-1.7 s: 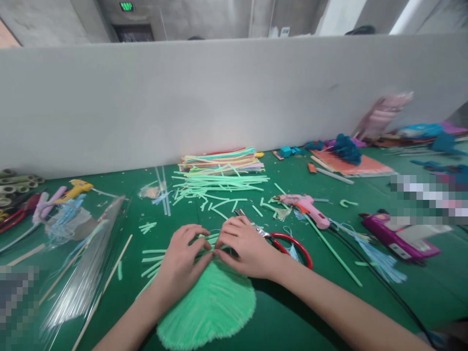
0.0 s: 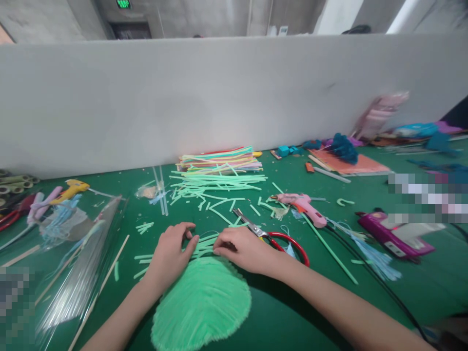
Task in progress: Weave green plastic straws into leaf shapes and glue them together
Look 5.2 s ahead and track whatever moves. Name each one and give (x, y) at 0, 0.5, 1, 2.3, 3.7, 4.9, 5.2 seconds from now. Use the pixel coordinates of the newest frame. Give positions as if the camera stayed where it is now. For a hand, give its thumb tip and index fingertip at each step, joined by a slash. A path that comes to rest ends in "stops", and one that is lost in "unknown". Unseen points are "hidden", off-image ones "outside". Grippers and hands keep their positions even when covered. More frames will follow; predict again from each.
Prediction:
green woven leaf: (203, 295) (202, 296) (202, 295) (204, 295) (207, 296) (202, 296) (188, 304)
left hand: (197, 236)/(196, 228) (196, 237)/(197, 228) (196, 244)/(186, 237) (200, 284)/(206, 258) (208, 304)/(217, 262) (201, 318)/(201, 266) (168, 284)/(166, 272)
right hand: (214, 251)/(216, 254) (210, 250)/(211, 252) (215, 249)/(214, 249) (233, 251)/(230, 256) (229, 252)/(222, 254) (216, 277)/(218, 260) (199, 294)/(197, 266)

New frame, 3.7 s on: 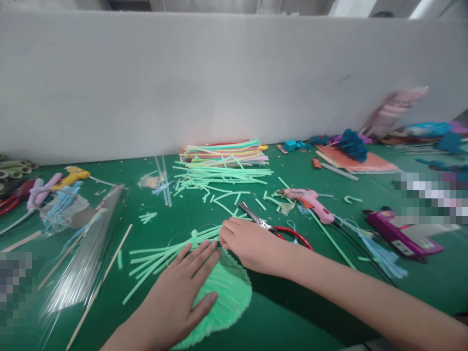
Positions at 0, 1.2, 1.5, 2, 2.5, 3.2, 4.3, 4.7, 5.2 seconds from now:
green woven leaf: (212, 288) (208, 287) (194, 294) (208, 296) (211, 298) (209, 299) (208, 303) (212, 296) (212, 281)
left hand: (213, 295)/(223, 254) (206, 308)/(206, 257) (173, 274)/(170, 262) (167, 275)/(166, 271) (170, 278)/(169, 274) (168, 278)/(167, 275) (183, 263)/(192, 272) (176, 284)/(169, 277) (179, 273)/(165, 250)
right hand: (235, 245)/(228, 247) (222, 269)/(223, 252) (206, 285)/(202, 258) (223, 309)/(212, 266) (203, 274)/(201, 259) (203, 273)/(197, 263) (200, 276)/(200, 272) (222, 257)/(214, 253) (232, 251)/(234, 245)

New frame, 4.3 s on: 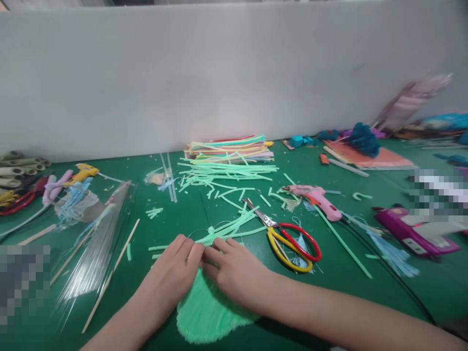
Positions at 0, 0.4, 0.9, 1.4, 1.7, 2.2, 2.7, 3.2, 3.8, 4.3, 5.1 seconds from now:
green woven leaf: (214, 294) (217, 287) (217, 274) (210, 255) (216, 247) (223, 237) (221, 239) (222, 239) (227, 252) (225, 252) (227, 257)
left hand: (189, 255)/(197, 265) (183, 275)/(176, 269) (185, 265)/(172, 243) (175, 241)/(154, 237) (172, 234)/(168, 232) (194, 215)/(196, 217) (191, 219)/(188, 221) (193, 221)/(191, 220) (214, 232)/(211, 221) (213, 233)/(210, 224) (217, 236)/(212, 224)
right hand: (206, 269)/(205, 265) (227, 251)/(219, 247) (237, 246)/(239, 240) (239, 224)/(235, 228) (248, 216)/(242, 220) (253, 211)/(247, 214) (250, 216)/(245, 218) (250, 218)/(244, 219) (242, 226)/(237, 224) (237, 230)/(234, 227) (236, 233)/(231, 226)

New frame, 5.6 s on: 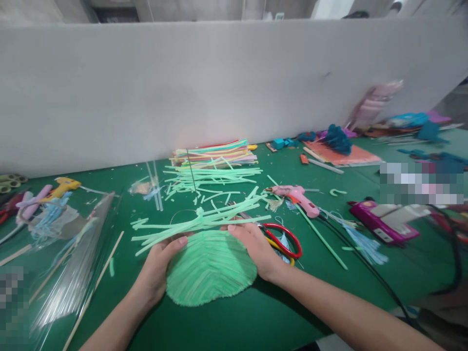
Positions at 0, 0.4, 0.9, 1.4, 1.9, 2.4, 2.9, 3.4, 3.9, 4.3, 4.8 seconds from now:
green woven leaf: (209, 262) (209, 264) (207, 260) (207, 260) (206, 273) (205, 274) (206, 275) (206, 275) (205, 272) (208, 264) (209, 251)
left hand: (189, 237)/(193, 231) (194, 239)/(194, 234) (190, 234)/(192, 227) (191, 237)/(194, 229) (195, 250)/(208, 238) (194, 249)/(207, 236) (197, 252)/(207, 237) (197, 253)/(209, 238) (196, 248)/(206, 239) (192, 240)/(200, 233) (182, 226)/(185, 227)
right hand: (226, 225)/(220, 232) (219, 233)/(220, 237) (225, 228)/(222, 228) (221, 232)/(221, 229) (217, 243)/(218, 237) (219, 240)/(217, 235) (219, 238)/(218, 239) (218, 239)/(218, 240) (215, 248)/(213, 234) (225, 226)/(221, 232) (230, 219)/(226, 222)

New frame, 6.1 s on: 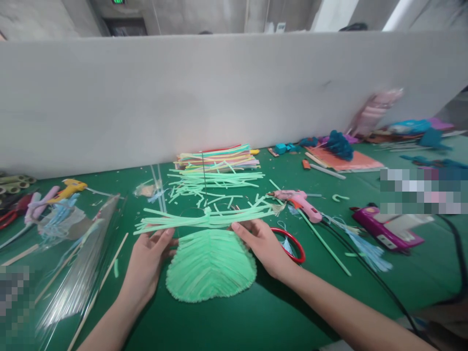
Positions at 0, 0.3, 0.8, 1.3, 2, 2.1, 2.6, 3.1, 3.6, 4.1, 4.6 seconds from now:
green woven leaf: (211, 260) (210, 266) (211, 277) (209, 280) (209, 280) (209, 280) (205, 271) (208, 270) (210, 272) (209, 271) (209, 276)
left hand: (175, 228)/(168, 225) (183, 234)/(181, 220) (185, 233)/(187, 229) (181, 228)/(180, 235) (192, 238)/(195, 234) (193, 238)/(197, 241) (195, 242)/(195, 239) (197, 244)/(193, 239) (197, 244)/(194, 240) (197, 244)/(193, 239) (192, 243)/(192, 238)
right hand: (232, 223)/(230, 227) (231, 226)/(226, 233) (230, 234)/(219, 243) (228, 234)/(221, 236) (226, 240)/(220, 233) (226, 238)/(220, 232) (221, 242)/(226, 241) (230, 231)/(236, 243) (235, 224)/(236, 238) (232, 230)/(234, 242) (233, 228)/(234, 245)

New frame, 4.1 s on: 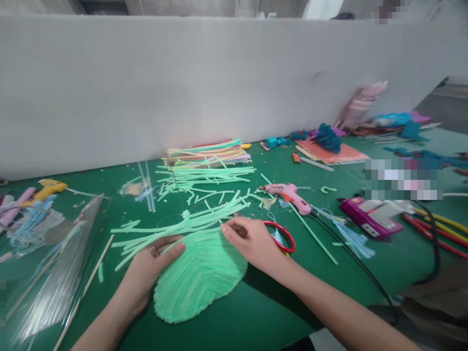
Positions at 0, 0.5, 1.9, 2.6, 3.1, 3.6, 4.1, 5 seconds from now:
green woven leaf: (198, 270) (197, 276) (189, 261) (190, 273) (186, 272) (194, 265) stops
pink hot glue gun: (288, 194) (288, 194) (297, 175) (265, 208) (261, 203) (261, 204) (258, 207) (256, 210)
left hand: (185, 242)/(182, 238) (180, 242)/(181, 236) (176, 237)/(177, 228) (174, 245)/(181, 229) (172, 242)/(177, 227) (161, 264)/(152, 258) (224, 229)/(225, 223) (221, 230)/(225, 231)
right hand: (221, 227)/(224, 239) (222, 224)/(224, 242) (289, 189)/(303, 180) (257, 218)/(268, 219) (257, 214)/(269, 218) (255, 217)/(262, 221) (252, 220)/(259, 226) (252, 223)/(254, 225)

